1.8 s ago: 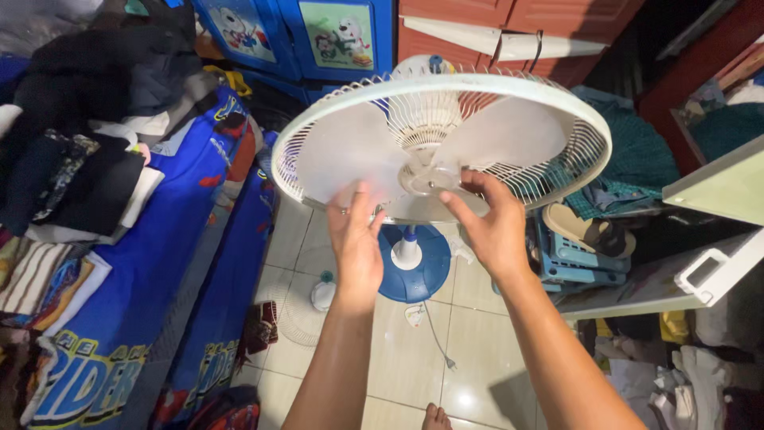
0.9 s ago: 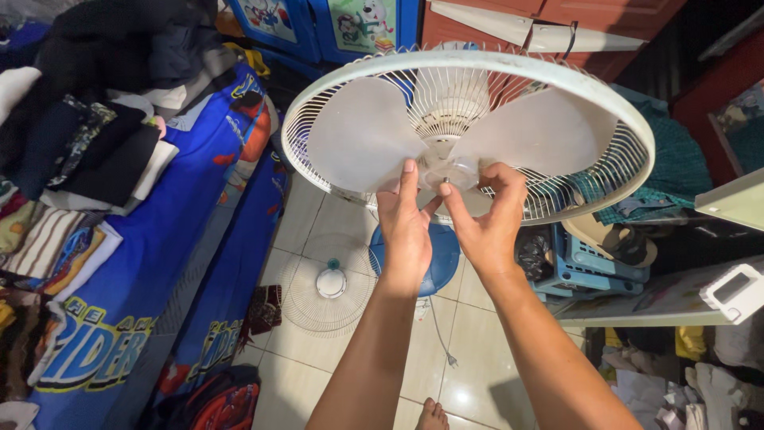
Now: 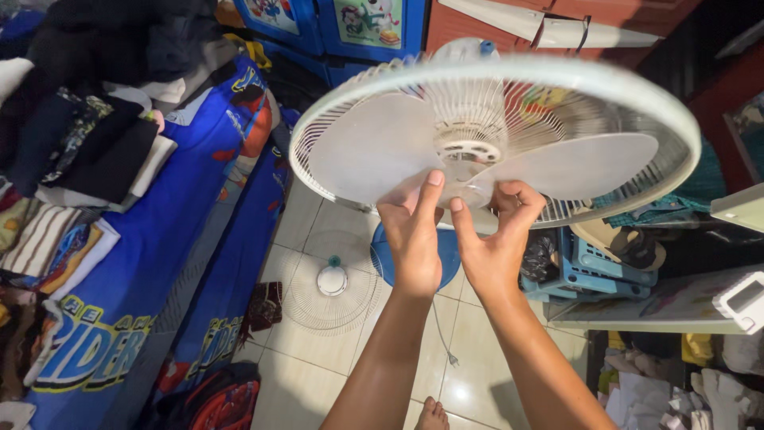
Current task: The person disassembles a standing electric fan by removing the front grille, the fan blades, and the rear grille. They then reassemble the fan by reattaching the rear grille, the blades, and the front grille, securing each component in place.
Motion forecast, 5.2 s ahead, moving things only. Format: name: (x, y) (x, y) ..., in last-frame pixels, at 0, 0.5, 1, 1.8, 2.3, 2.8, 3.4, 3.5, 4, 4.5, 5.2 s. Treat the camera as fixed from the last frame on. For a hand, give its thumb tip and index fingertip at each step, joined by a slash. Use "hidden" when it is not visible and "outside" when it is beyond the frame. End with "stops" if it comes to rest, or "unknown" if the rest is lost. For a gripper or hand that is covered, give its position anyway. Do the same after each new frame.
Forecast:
translucent white fan blades: (456, 186) (457, 203) (458, 222) (367, 295) (354, 288) (331, 283) stops
white wire rear grille: (475, 137) (475, 137) (475, 137) (475, 137) (475, 137) (475, 137) (475, 137) (475, 137) (458, 157) (459, 157) (426, 242)
white grille rim ring: (492, 141) (492, 141) (492, 141) (492, 141) (492, 141) (492, 141) (492, 141) (492, 141) (492, 141) (453, 163) (419, 263)
left hand: (436, 179)/(443, 192) (423, 193)/(433, 197) (418, 217)/(414, 208) (316, 309)/(324, 307) (306, 308)/(309, 305) (307, 302)/(310, 299) (423, 217)/(415, 202) (435, 208)/(424, 190) (468, 167)/(437, 168) (486, 168)/(479, 165) (445, 260)/(443, 247)
right hand: (456, 205)/(503, 188) (451, 221)/(508, 212) (448, 242)/(497, 235) (381, 324)/(377, 315) (346, 311)/(350, 308) (337, 300)/(341, 295) (476, 225)/(491, 205) (497, 223)/(518, 197) (620, 214)/(733, 189) (677, 186)/(686, 163) (586, 309)/(606, 286)

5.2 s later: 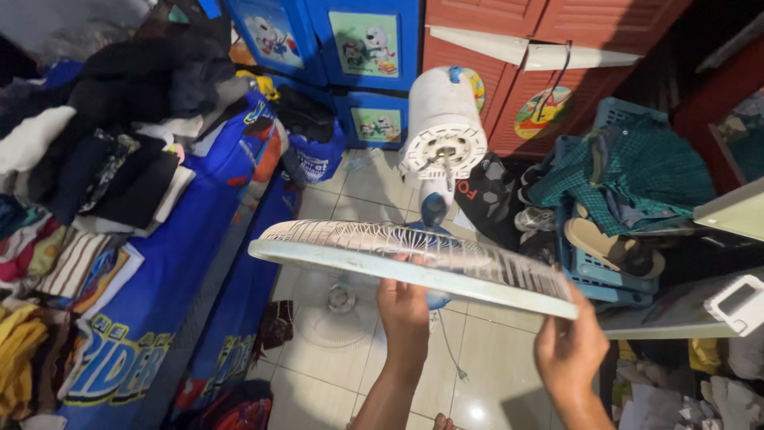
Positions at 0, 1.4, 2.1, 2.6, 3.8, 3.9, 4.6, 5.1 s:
white wire rear grille: (412, 253) (336, 305) (337, 314) (319, 318) (335, 301) stops
white grille rim ring: (412, 275) (348, 308) (347, 319) (341, 326) (353, 297) (352, 299) (349, 310) (358, 328)
left hand: (419, 266)/(418, 255) (268, 351)/(260, 342) (273, 364)/(259, 353) (286, 362)/(269, 357) (290, 339)/(286, 332) (289, 339)/(284, 333) (297, 355)/(272, 357) (338, 337)/(323, 324)
right hand: (553, 305)/(566, 283) (376, 326)/(384, 320) (394, 334)/(399, 335) (371, 315)/(381, 308) (379, 315)/(392, 305) (382, 320)/(394, 309) (385, 321)/(402, 312) (407, 310)/(411, 303)

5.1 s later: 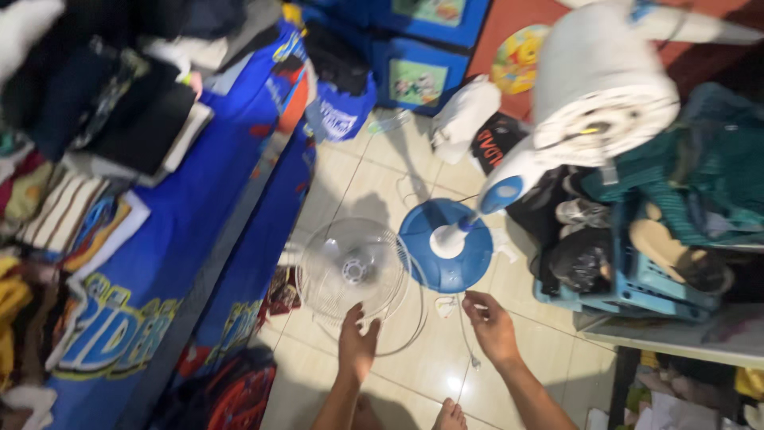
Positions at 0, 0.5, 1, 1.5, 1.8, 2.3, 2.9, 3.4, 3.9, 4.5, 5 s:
white and blue fan stand with motor: (506, 189) (527, 175) (528, 196) (502, 202) (498, 203) (502, 212) (501, 196) (501, 193) (496, 183) (497, 140) (519, 35)
left hand: (379, 321)/(360, 303) (592, 177)/(552, 122) (607, 163)/(590, 137) (539, 167)/(536, 150) (537, 172)/(534, 160) (542, 188)/(534, 166) (572, 160)/(551, 143) (573, 158)/(547, 142) (564, 176)/(532, 153) (636, 104)/(580, 58) unknown
right hand: (466, 302)/(468, 294) (694, 139)/(731, 100) (587, 198)/(603, 172) (532, 195)/(544, 172) (529, 194)/(538, 175) (509, 221)/(521, 200) (469, 239)/(488, 228) (468, 239)/(483, 231) (467, 235)/(480, 225) (519, 222)/(538, 202) (578, 236)/(606, 209)

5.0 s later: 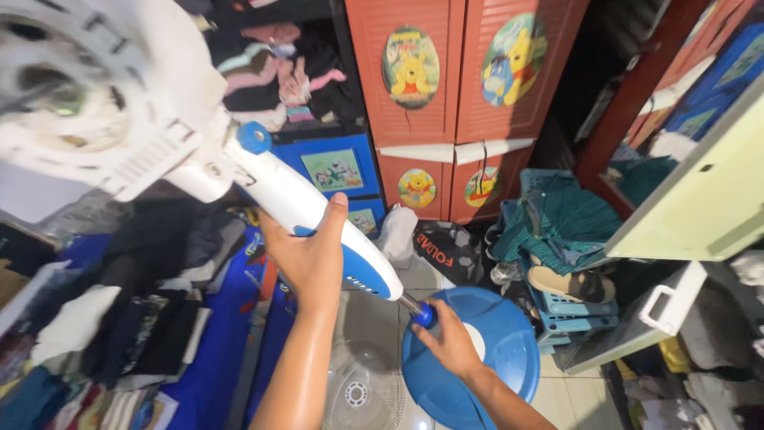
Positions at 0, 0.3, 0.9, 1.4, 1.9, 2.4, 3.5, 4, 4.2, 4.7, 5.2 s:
white and blue fan stand with motor: (340, 239) (313, 236) (295, 237) (277, 236) (233, 226) (236, 211) (262, 214) (258, 208) (251, 206) (258, 216) (259, 217)
left hand: (340, 199)/(296, 193) (292, 186)/(249, 186) (235, 156)/(189, 147) (192, 138)/(185, 139) (274, 223)/(211, 210) (271, 254)/(255, 203) (331, 243)/(331, 266) (334, 244)/(334, 273) (325, 247)/(326, 274) (327, 251)/(331, 271) (330, 258)/(324, 272)
right hand: (416, 330)/(426, 307) (410, 345)/(434, 326) (426, 352)/(429, 336) (435, 370)/(441, 355) (416, 354)/(426, 334) (404, 370)/(411, 360) (384, 384)/(391, 372) (394, 401)/(391, 365) (399, 384)/(398, 347) (374, 395)/(388, 366) (371, 389)/(398, 350)

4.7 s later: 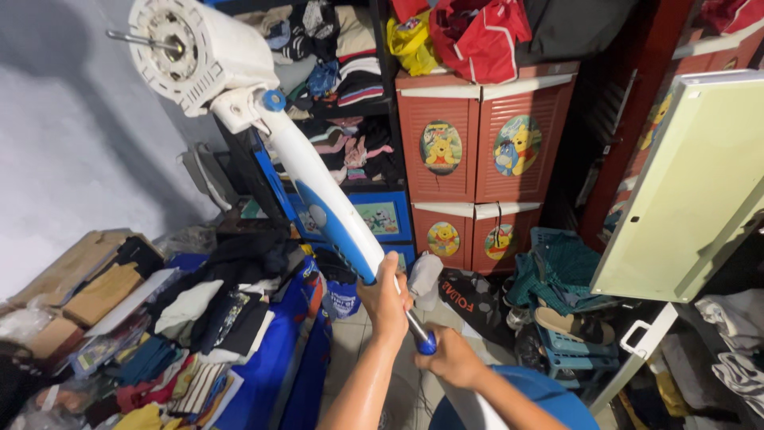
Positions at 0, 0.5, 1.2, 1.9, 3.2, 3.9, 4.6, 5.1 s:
white and blue fan stand with motor: (352, 236) (352, 237) (358, 238) (350, 241) (346, 243) (343, 245) (338, 246) (337, 251)
left hand: (393, 254)/(393, 269) (394, 259)/(389, 269) (400, 261)/(397, 276) (391, 261)/(391, 275) (387, 261)/(389, 274) (384, 263)/(386, 275) (380, 261)/(380, 272) (378, 263)/(380, 276)
right hand: (409, 365)/(420, 350) (407, 363)/(427, 340) (415, 368)/(419, 362) (417, 371)/(429, 346) (430, 363)/(430, 347) (428, 359)/(421, 354) (426, 369)/(420, 350) (424, 371)/(429, 348)

